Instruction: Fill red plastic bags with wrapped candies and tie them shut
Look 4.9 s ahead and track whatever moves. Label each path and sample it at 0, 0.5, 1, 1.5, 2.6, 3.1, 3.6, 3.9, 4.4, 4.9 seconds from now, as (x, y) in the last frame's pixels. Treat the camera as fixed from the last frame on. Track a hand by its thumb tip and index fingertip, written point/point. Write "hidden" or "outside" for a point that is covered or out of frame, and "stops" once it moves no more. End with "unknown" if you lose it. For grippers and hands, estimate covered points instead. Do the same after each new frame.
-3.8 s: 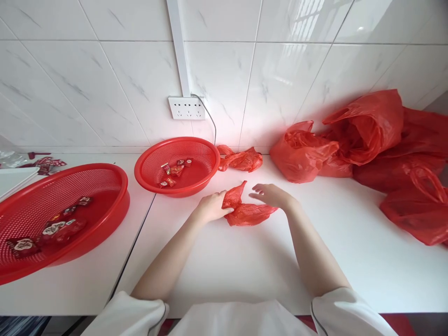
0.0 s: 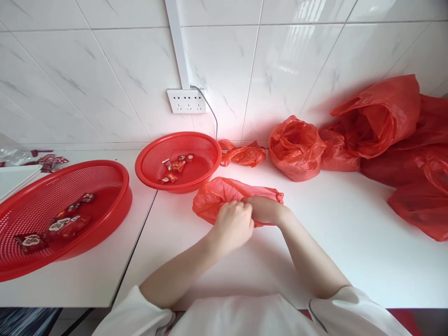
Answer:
small red colander: (178, 162) (178, 162) (178, 162) (178, 162) (174, 162) (169, 142) (202, 144) (191, 143) (187, 141) (201, 146)
red plastic bag: (227, 198) (236, 205) (235, 209) (232, 207) (228, 213) (226, 207) stops
small dark red candy: hidden hidden hidden hidden hidden hidden hidden (212, 176) (212, 176) (222, 191)
left hand: (244, 216)/(245, 216) (213, 207)/(212, 203) (211, 209)/(222, 198) (224, 209)/(220, 194) (172, 194)/(176, 190) (176, 194)/(173, 182) (192, 199)/(192, 191) (189, 197)/(188, 190) (188, 197)/(188, 188) (192, 199)/(192, 192)
right hand: (250, 217)/(250, 217) (257, 210)/(251, 207) (252, 208)/(248, 204) (246, 215)/(232, 199) (255, 216)/(233, 201) (248, 207)/(233, 191) (211, 214)/(206, 183) (225, 194)/(214, 193) (233, 183)/(231, 182) (228, 196)/(222, 196)

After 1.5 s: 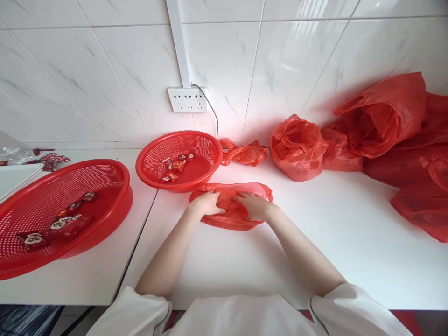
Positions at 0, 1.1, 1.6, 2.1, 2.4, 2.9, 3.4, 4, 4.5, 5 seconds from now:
small red colander: (179, 161) (175, 160) (169, 140) (203, 143) (191, 142) (188, 139) (202, 145) (192, 140) (216, 147) (215, 150)
small dark red candy: hidden hidden hidden hidden (213, 175) (213, 175) (223, 190) hidden hidden hidden
red and white candy packet: hidden (197, 167) (197, 167) (197, 167) (197, 167) (197, 167) (197, 167) (197, 167) (211, 171) (226, 175)
left hand: (224, 208)/(221, 193) (172, 193)/(176, 189) (176, 193)/(173, 181) (192, 198)/(192, 190) (189, 196)/(189, 189) (189, 196)/(188, 187) (192, 198)/(193, 191) (190, 196)/(189, 187) (197, 200)/(198, 193) (197, 199)/(199, 192)
right hand: (247, 214)/(233, 198) (255, 215)/(233, 200) (248, 207)/(233, 190) (212, 213)/(207, 182) (226, 193)/(215, 192) (233, 182)/(232, 181) (229, 195)/(222, 195) (249, 184)/(250, 187) (218, 202)/(220, 183) (232, 179)/(238, 188)

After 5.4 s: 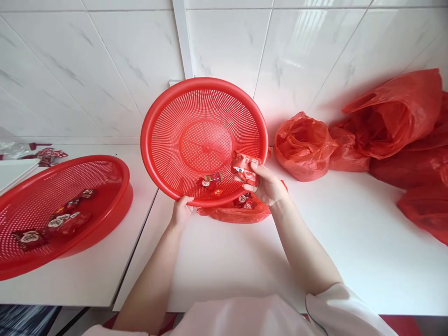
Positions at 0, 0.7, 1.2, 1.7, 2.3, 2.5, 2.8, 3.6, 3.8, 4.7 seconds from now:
small red colander: (204, 143) (204, 144) (202, 142) (193, 140) (219, 139) (213, 138) (203, 140) (218, 144) (211, 143) (228, 142)
red and white candy packet: (245, 169) (250, 174) (253, 173) (258, 187) hidden hidden hidden hidden hidden hidden
small red and gold candy: (218, 192) (218, 192) (218, 192) (218, 192) (223, 194) (225, 194) (241, 192) hidden hidden hidden
red candy with round white label: (206, 183) (206, 183) (206, 183) (206, 183) (206, 183) (206, 183) (206, 183) (219, 196) (225, 197) hidden
pink wrapped candy: (214, 176) (214, 176) (214, 176) (214, 176) (214, 176) (214, 176) (214, 176) (214, 176) (214, 176) (229, 188)
left hand: (194, 196)/(195, 190) (193, 197)/(194, 191) (193, 196)/(194, 187) (190, 195)/(190, 189) (203, 200)/(203, 195) (201, 199)/(200, 195) (197, 197)/(197, 195) (206, 200)/(208, 193) (202, 198)/(204, 192) (209, 203)/(210, 199)
right hand: (249, 167)/(240, 162) (248, 169)/(243, 164) (246, 169)/(248, 166) (251, 184)/(253, 183) (221, 200)/(215, 184) (224, 203)/(215, 192) (243, 185)/(234, 187) (221, 211)/(215, 199) (226, 203)/(219, 197) (229, 195)/(227, 184)

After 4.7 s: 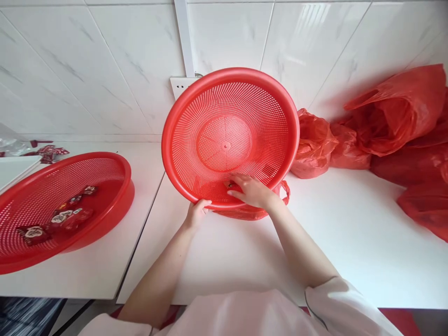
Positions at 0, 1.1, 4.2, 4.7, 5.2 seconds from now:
small red colander: (230, 139) (185, 130) (186, 155) stops
large red colander: (61, 211) (61, 211) (2, 282) (45, 224) (46, 224)
pink wrapped candy: (230, 184) (246, 188) hidden hidden hidden
left hand: (210, 199)/(211, 195) (189, 190)/(188, 187) unknown
right hand: (230, 191)/(228, 181) (248, 193)/(252, 195) (117, 259)/(115, 231) (114, 233)/(119, 206) (200, 219)/(190, 206)

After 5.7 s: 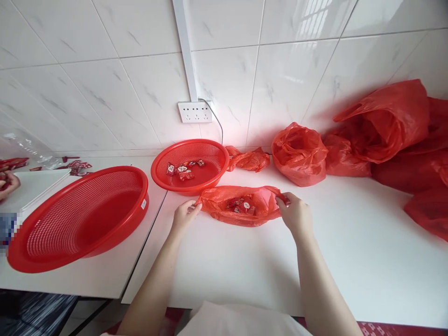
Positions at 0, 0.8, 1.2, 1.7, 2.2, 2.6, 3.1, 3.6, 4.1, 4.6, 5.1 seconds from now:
red plastic bag: (241, 205) (226, 203) (227, 202) (227, 204) (222, 193) (219, 191) (220, 213) (213, 195) (208, 210) (220, 196) (213, 197)
left hand: (204, 204)/(201, 206) (208, 169)/(209, 177) (214, 170)/(212, 182) (224, 179)/(224, 180) (225, 184)/(229, 186) (203, 167)/(205, 177) (235, 189)/(246, 199) (210, 168)/(225, 173) (222, 186)/(232, 183) (211, 177)/(228, 176) (210, 174)/(220, 168)
right hand: (277, 197)/(278, 196) (231, 189)/(230, 175) (243, 174)/(241, 174) (233, 183)/(226, 181) (235, 160)/(234, 135) (264, 157)/(264, 149) (226, 190)/(219, 181) (237, 191)/(238, 191) (232, 176)/(225, 173) (230, 178)/(231, 182) (244, 175)/(243, 172)

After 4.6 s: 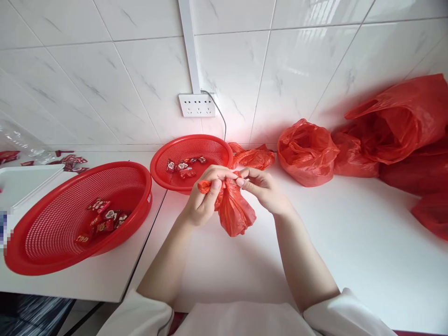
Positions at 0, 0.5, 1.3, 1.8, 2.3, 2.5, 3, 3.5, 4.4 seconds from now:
red plastic bag: (234, 206) (224, 207) (237, 211) (236, 213) (329, 208) (369, 205) (419, 207) stops
red plastic bag: (253, 156) (253, 156) (253, 156) (253, 156) (253, 156) (253, 156) (253, 156) (259, 203) (275, 236)
left hand: (220, 181)/(238, 180) (217, 176)/(227, 170) (215, 190)/(199, 199) (200, 185)/(196, 187) (195, 186)/(187, 196) (198, 189)/(189, 196) (197, 188)/(183, 191) (205, 190)/(195, 184) (241, 227)/(239, 236)
right hand: (239, 181)/(239, 185) (256, 179)/(253, 174) (265, 187)/(265, 182) (245, 209)/(244, 210) unknown

